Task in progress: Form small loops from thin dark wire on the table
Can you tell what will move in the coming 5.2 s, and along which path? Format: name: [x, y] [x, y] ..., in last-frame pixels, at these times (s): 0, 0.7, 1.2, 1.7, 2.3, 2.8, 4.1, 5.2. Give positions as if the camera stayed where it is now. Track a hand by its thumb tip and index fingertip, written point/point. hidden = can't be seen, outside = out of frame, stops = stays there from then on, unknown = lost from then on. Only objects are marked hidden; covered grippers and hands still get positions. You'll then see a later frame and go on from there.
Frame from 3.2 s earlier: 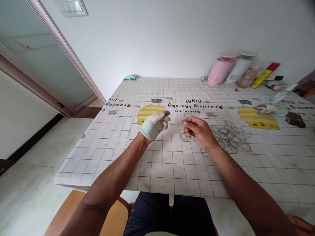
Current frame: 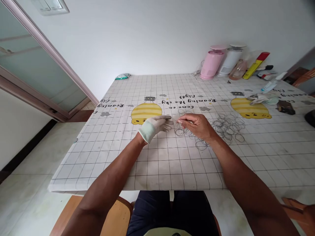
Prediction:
thin dark wire piece: [175, 120] [171, 129] [174, 130] [175, 126] [174, 125] [178, 123] [178, 127] [174, 120]
left hand: [169, 119]/[171, 119] [168, 124]/[167, 132] [175, 135]/[174, 135] [174, 131]/[173, 132] [175, 130]/[174, 133] [179, 127]/[178, 130] [173, 129]/[171, 136] [171, 123]/[172, 122]
right hand: [179, 121]/[177, 125] [174, 132]/[175, 137] [176, 130]/[177, 134] [178, 124]/[176, 128] [174, 125]/[175, 131] [179, 122]/[176, 126] [183, 125]/[179, 126] [179, 122]/[175, 120]

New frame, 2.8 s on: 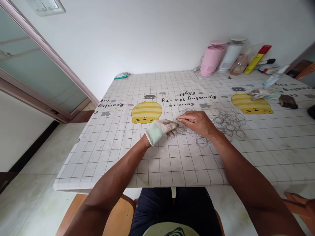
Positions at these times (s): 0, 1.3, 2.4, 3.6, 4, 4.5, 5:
thin dark wire piece: [177, 121] [178, 124] [174, 117] [171, 116] [174, 116] stops
left hand: [179, 124]/[178, 127] [173, 127]/[171, 134] [171, 121]/[172, 119] [165, 114]/[168, 116] [168, 117]/[172, 120] [170, 121]/[173, 115] [172, 123]/[175, 118]
right hand: [178, 120]/[176, 124] [183, 123]/[179, 124] [179, 120]/[174, 117] [176, 119]/[180, 128] [179, 116]/[174, 118] [178, 118]/[181, 125] [177, 116]/[180, 124]

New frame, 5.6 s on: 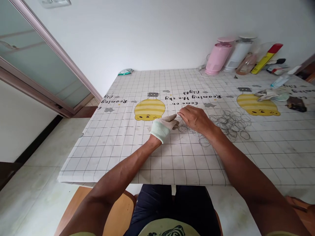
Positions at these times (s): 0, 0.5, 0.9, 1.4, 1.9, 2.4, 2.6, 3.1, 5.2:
thin dark wire piece: [177, 114] [174, 117] [175, 113] [170, 118] [178, 114] [180, 111] [179, 111] [183, 108] hidden
left hand: [176, 121]/[179, 116] [169, 112]/[169, 107] [166, 108]/[168, 106] [165, 113]/[168, 114] [165, 106]/[168, 112] [183, 121]/[180, 128] [179, 122]/[177, 127] [170, 108]/[171, 118] unknown
right hand: [180, 114]/[181, 118] [176, 119]/[176, 124] [182, 116]/[180, 121] [175, 127]/[173, 131] [182, 117]/[177, 117] [185, 115]/[178, 113] [185, 116]/[176, 113] [188, 113]/[181, 110] [123, 93]/[127, 94]

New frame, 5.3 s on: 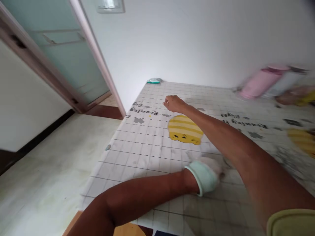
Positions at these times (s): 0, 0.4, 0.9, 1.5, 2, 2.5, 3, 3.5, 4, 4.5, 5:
thin dark wire piece: hidden hidden hidden hidden hidden [234, 132] [243, 131] [252, 141] [237, 148] [239, 148] [241, 150]
left hand: [222, 177]/[217, 178] [220, 170]/[216, 173] [216, 165]/[213, 166] [215, 164]/[212, 166] [215, 164]/[212, 166] [213, 163]/[211, 164] [213, 163]/[212, 164] [245, 137]/[243, 138] [225, 141]/[226, 140] [233, 141]/[231, 146] [231, 147]/[233, 148]
right hand: [164, 103]/[167, 106] [264, 123]/[263, 127] [238, 136]/[237, 136] [237, 136]/[235, 135] [240, 134]/[239, 133] [238, 135]/[237, 136] [249, 130]/[247, 130] [258, 143]/[254, 143] [252, 154]/[243, 155] [252, 151]/[243, 153] [255, 149]/[249, 150]

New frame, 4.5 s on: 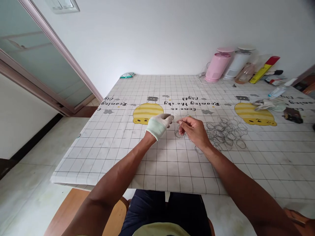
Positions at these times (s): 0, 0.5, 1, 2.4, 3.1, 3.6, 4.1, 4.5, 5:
thin dark wire piece: [176, 121] [178, 122] [180, 118] [180, 127] [181, 123] [176, 122] [175, 120] [179, 120] [190, 115]
left hand: [172, 116]/[174, 121] [174, 122]/[176, 123] [173, 118]/[175, 119] [176, 131]/[174, 136] [176, 127]/[177, 129] [172, 119]/[175, 121] [168, 118]/[172, 120] [183, 123]/[178, 127] [173, 109]/[179, 117]
right hand: [179, 121]/[178, 124] [183, 119]/[182, 121] [184, 120]/[182, 120] [180, 125]/[182, 130] [183, 121]/[184, 126] [179, 124]/[176, 127] [182, 120]/[180, 123] [185, 119]/[178, 115] [190, 115]/[193, 125]

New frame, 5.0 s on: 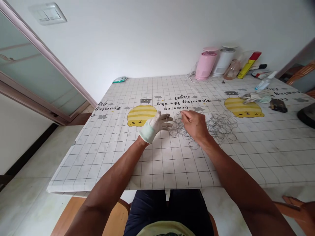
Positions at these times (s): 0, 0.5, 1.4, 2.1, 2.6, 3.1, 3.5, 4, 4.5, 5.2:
thin dark wire piece: [180, 113] [180, 112] [170, 121] [172, 121] [167, 119] [170, 118] [170, 119] [170, 118] [173, 118] [168, 121]
left hand: [164, 109]/[171, 116] [167, 119]/[169, 120] [168, 118]/[167, 125] [173, 121]/[171, 128] [166, 117]/[164, 124] [169, 120]/[166, 127] [168, 118]/[166, 125] [169, 116]/[166, 125] [172, 122]/[171, 121] [166, 122]/[170, 128]
right hand: [181, 114]/[184, 123] [182, 114]/[181, 121] [172, 121]/[176, 128] [176, 119]/[180, 127] [179, 111]/[178, 114] [176, 118]/[169, 117] [175, 118]/[170, 115] [175, 118]/[170, 115] [176, 118]/[172, 118] [171, 123]/[167, 125]

